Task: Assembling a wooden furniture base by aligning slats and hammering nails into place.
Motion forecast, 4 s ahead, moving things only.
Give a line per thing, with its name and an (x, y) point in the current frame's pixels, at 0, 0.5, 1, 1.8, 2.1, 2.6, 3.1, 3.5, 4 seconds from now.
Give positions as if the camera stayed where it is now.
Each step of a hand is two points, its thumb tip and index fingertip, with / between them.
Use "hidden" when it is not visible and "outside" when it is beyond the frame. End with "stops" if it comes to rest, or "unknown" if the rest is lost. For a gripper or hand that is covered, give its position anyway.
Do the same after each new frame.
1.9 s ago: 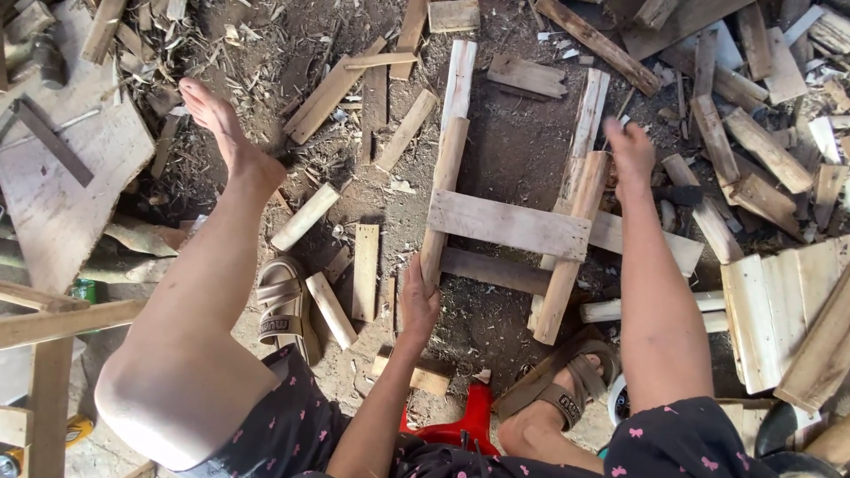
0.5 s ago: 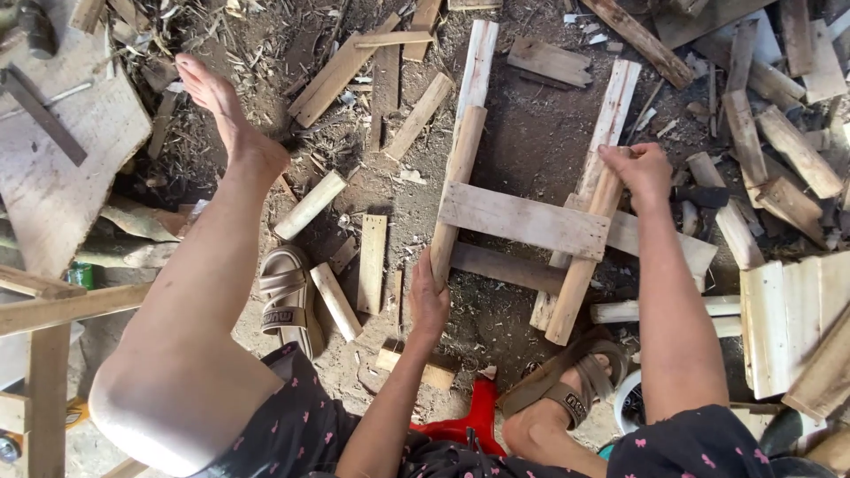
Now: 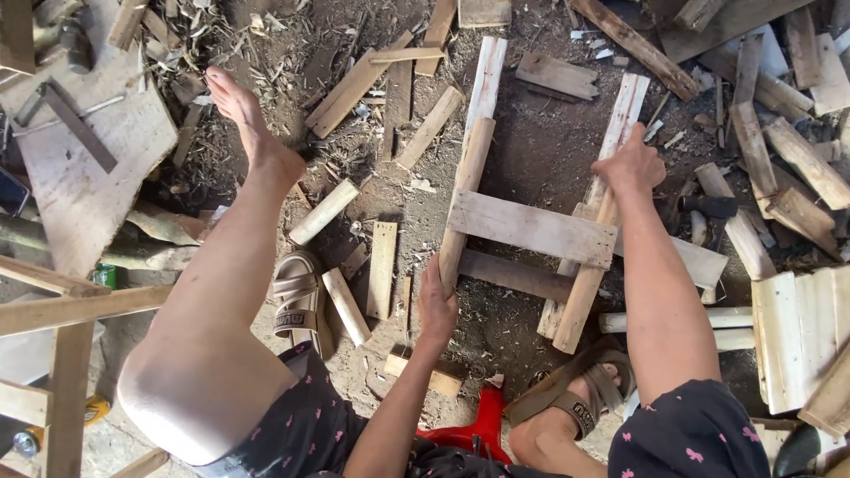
short-railed wooden H-frame with pale crosspiece: (533, 228) (532, 231) (529, 232) (532, 238) (530, 242) (529, 242) (529, 248) (531, 236) (525, 234)
long-railed wooden H-frame with dark crosspiece: (515, 275) (514, 277) (513, 280) (516, 274) (513, 276) (513, 275) (512, 298) stops
left hand: (450, 292)/(441, 255) (450, 292)/(442, 254) (465, 292)/(427, 255) (538, 334)/(535, 302) (551, 334)/(545, 308) (557, 337)/(544, 316) (450, 287)/(445, 278) (582, 331)/(555, 306) (576, 333)/(556, 314)
right hand: (590, 166)/(638, 134) (612, 153)/(655, 131) (621, 301)/(624, 297) (567, 312)/(596, 306) (565, 312)/(592, 307) (562, 310)/(590, 305) (599, 324)/(596, 321) (551, 347)/(586, 342) (562, 334)/(575, 330)

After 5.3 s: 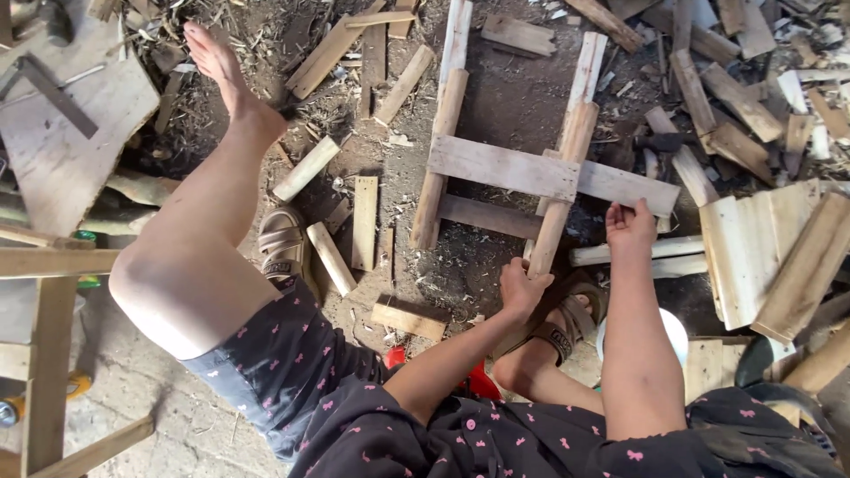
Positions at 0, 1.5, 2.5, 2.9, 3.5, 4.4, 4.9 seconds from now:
flat pale wooden slat: (616, 185) (683, 186) stops
left hand: (550, 279)/(527, 268) (554, 276)/(534, 268) (556, 277)/(535, 268) (557, 277)/(536, 268) (469, 280)/(458, 272) (446, 240)/(428, 222) (442, 243)/(431, 232)
right hand: (644, 199)/(629, 204) (574, 204)/(577, 198) (577, 200)/(569, 205) (580, 201)/(571, 205) (576, 246)/(579, 253) (666, 260)/(691, 262) (681, 261)/(723, 252)

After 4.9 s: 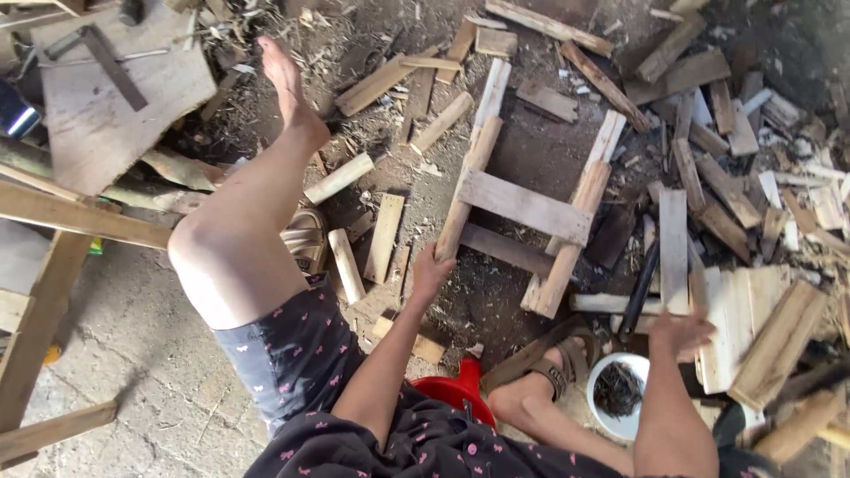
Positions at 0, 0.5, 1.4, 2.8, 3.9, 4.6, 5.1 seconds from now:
left hand: (457, 262)/(448, 250) (461, 240)/(438, 228) (446, 243)/(439, 216) (450, 247)/(441, 224) (448, 256)/(438, 242) (431, 244)/(440, 258) (461, 267)/(443, 244)
right hand: (668, 312)/(706, 308) (675, 286)/(708, 299) (503, 94)/(505, 105) (481, 102)/(505, 109) (652, 272)/(656, 266) (541, 288)/(552, 301) (538, 287)/(545, 301)

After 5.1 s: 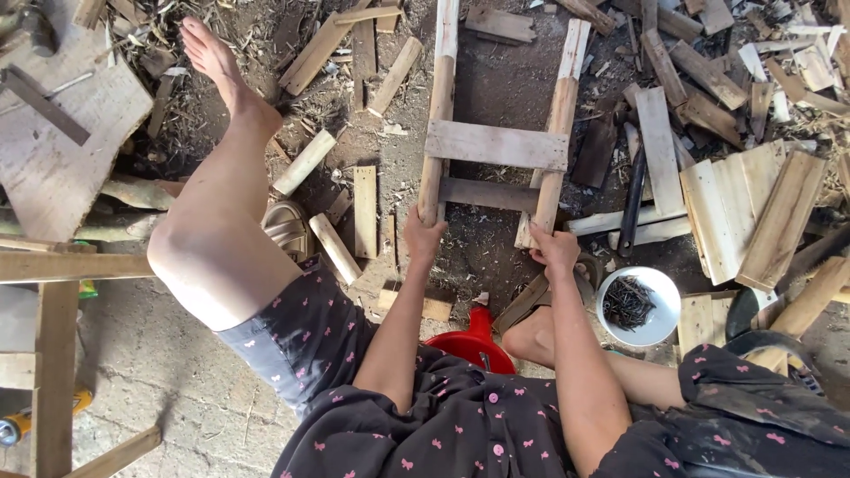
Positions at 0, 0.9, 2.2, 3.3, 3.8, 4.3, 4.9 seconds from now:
flat pale wooden slat: (660, 151) (660, 151) (660, 151) (649, 108) (497, 255) (486, 267) (481, 259)
left hand: (449, 224)/(427, 205) (436, 225)/(417, 201) (443, 213)/(424, 200) (443, 209)/(428, 202) (431, 190)/(425, 196) (443, 216)/(421, 200) (435, 219)/(425, 208)
right hand: (529, 225)/(541, 237) (528, 225)/(537, 238) (679, 207)/(717, 193) (674, 163)/(680, 148) (559, 241)/(559, 238) (543, 260)/(542, 262) (539, 261)/(540, 258)

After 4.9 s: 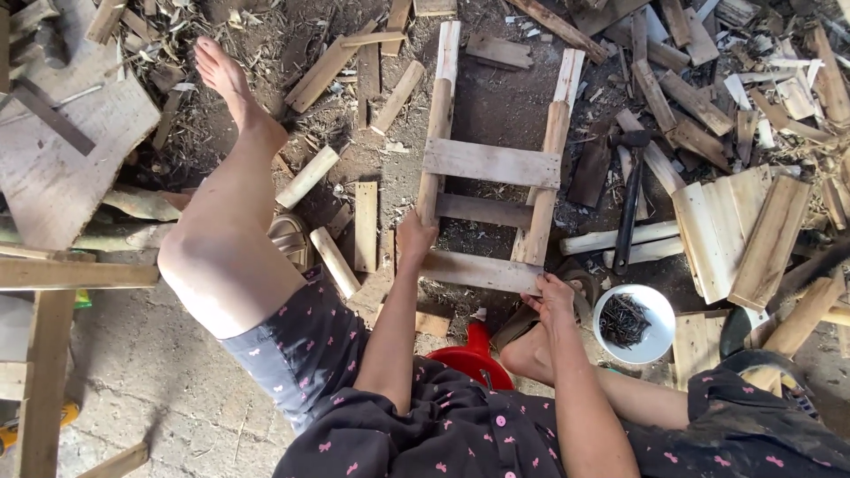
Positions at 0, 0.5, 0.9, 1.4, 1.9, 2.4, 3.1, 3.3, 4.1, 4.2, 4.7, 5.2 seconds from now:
flat pale wooden slat: (482, 272) (483, 266) (484, 260) (495, 222) (497, 207) (488, 178) stops
left hand: (437, 232)/(428, 221) (435, 229)/(429, 220) (435, 226)/(427, 221) (437, 229)/(428, 220) (439, 229)/(428, 217) (438, 228)/(428, 216) (442, 217)/(431, 204) (444, 218)/(431, 205) (445, 217)/(427, 196) (444, 219)/(428, 200) (444, 218)/(428, 198) (444, 211)/(428, 188)
right hand: (539, 275)/(540, 273) (537, 272)/(540, 273) (539, 265)/(543, 268) (548, 248)/(547, 242) (543, 230)/(544, 230) (513, 229)/(552, 225) (536, 233)/(554, 224) (536, 229)/(557, 219) (536, 231)/(556, 224) stops

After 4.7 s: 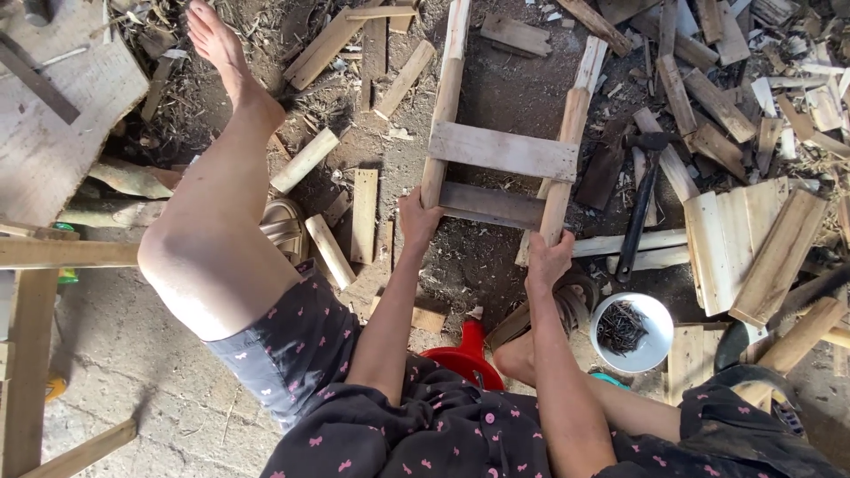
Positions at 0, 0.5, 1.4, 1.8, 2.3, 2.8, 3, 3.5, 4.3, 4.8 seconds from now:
left hand: (443, 214)/(428, 192) (444, 208)/(428, 181) (442, 216)/(423, 191) (444, 219)/(424, 193) (443, 218)/(425, 193) (445, 212)/(429, 191) (440, 204)/(424, 188) (421, 190)/(420, 190) (452, 166)/(434, 155) (451, 185)/(433, 154)
right hand: (538, 235)/(558, 230) (538, 235)/(558, 231) (529, 240)/(549, 239) (530, 240)/(551, 239) (553, 238)/(555, 238) (563, 241)/(562, 245) (566, 244)/(556, 245) (551, 227)/(569, 222) (530, 218)/(564, 208) (529, 220)/(560, 207)

